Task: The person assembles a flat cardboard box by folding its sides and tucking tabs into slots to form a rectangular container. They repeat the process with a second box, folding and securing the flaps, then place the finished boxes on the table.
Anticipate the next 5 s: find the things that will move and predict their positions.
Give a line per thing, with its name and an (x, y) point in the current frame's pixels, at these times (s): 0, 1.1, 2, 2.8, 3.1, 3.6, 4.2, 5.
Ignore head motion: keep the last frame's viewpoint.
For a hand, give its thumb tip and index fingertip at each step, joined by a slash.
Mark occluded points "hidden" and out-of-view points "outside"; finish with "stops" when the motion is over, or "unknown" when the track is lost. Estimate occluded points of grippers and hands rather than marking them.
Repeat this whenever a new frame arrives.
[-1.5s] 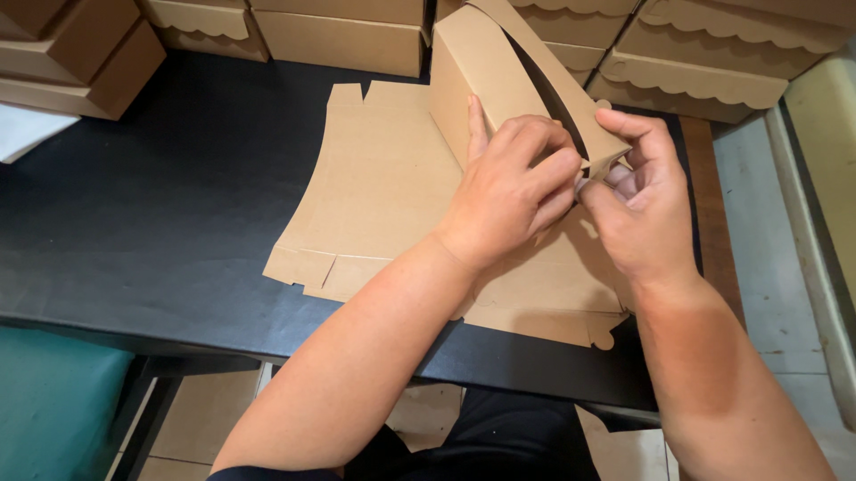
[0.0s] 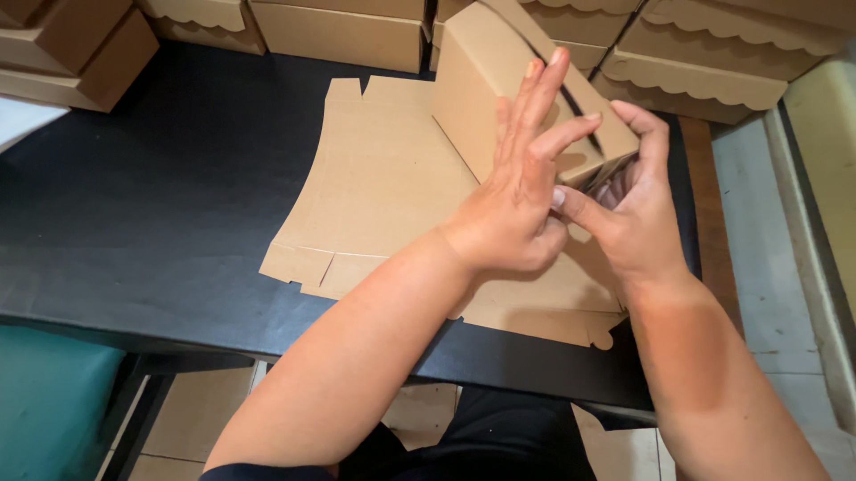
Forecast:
folded brown cardboard box: (524, 96) (555, 147) (585, 105) (566, 117) (579, 100) (562, 87) (575, 125) (585, 67)
left hand: (554, 198)/(586, 129) (508, 134)/(456, 53) (475, 89)/(465, 49) (522, 121)/(480, 64) (520, 153)/(490, 55) (454, 67)/(448, 31) (464, 78)/(469, 40) (506, 104)/(454, 52)
right hand: (557, 191)/(614, 110) (636, 175)/(662, 101) (613, 172)/(699, 78) (583, 173)/(624, 104) (692, 120)/(697, 83) (660, 126)/(671, 74) (694, 110)/(696, 60) (688, 112)/(668, 88)

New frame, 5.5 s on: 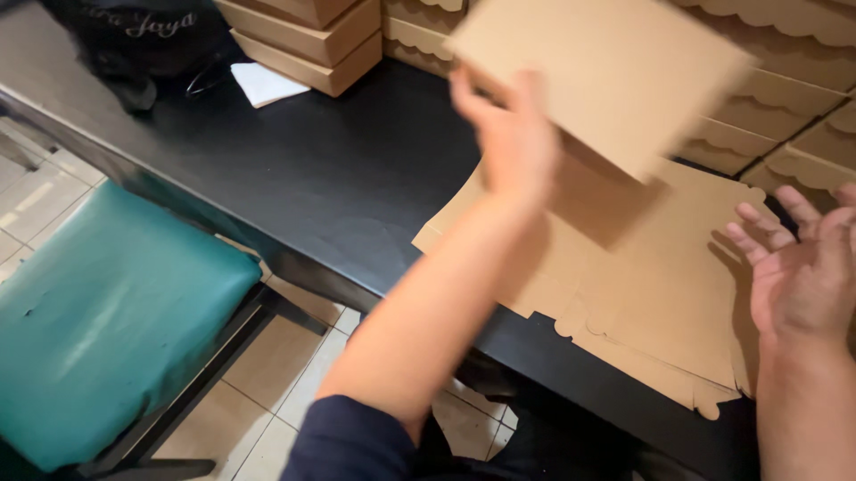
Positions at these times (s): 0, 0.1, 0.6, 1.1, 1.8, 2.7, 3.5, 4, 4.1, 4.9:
folded brown cardboard box: (602, 77) (511, 62) (427, 98) (412, 79) (428, 79) stops
flat die-cut cardboard box blank: (609, 261) (609, 261) (609, 261) (609, 261) (609, 261) (643, 253) (648, 255) (640, 246) (640, 251) (681, 239)
left hand: (525, 75)/(459, 75) (455, 72)/(398, 79) (450, 104)/(379, 83) (463, 129)/(453, 96) (524, 185)/(510, 154) (531, 181)/(528, 146) (543, 163)/(525, 109) (526, 122)/(526, 96) (523, 123)/(525, 102) (553, 146)/(564, 136)
right hand: (850, 224)/(837, 192) (845, 222)/(842, 190) (826, 217)/(814, 193) (817, 224)/(803, 201) (803, 242)/(831, 226) (810, 245)/(839, 226) (826, 245)/(846, 238) (836, 258)/outside (830, 257)/(849, 239) outside

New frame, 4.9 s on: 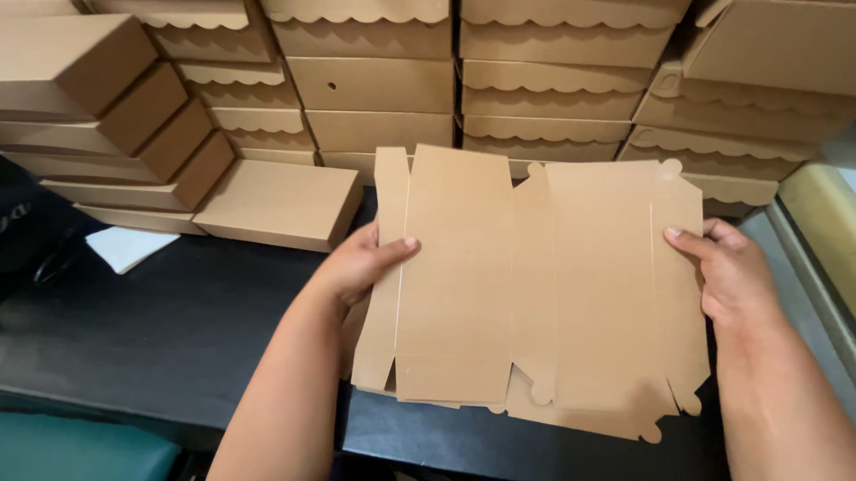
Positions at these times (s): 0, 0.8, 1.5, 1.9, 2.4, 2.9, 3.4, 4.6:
flat die-cut cardboard box blank: (535, 281) (538, 251) (512, 262) (515, 264) (514, 280) (594, 160) (534, 167) (569, 167)
left hand: (406, 233)/(415, 219) (390, 227)/(396, 203) (397, 230)/(400, 197) (403, 230)/(405, 197) (405, 235)/(411, 205) (467, 285)/(475, 238) (513, 297)/(529, 269) (425, 233)/(452, 222)
right hand: (678, 231)/(677, 232) (719, 221)/(683, 217) (675, 247)/(620, 229) (617, 256)/(596, 239) (636, 263)/(615, 238) (671, 226)/(651, 197) (570, 263)/(556, 239) (677, 218)/(668, 199)

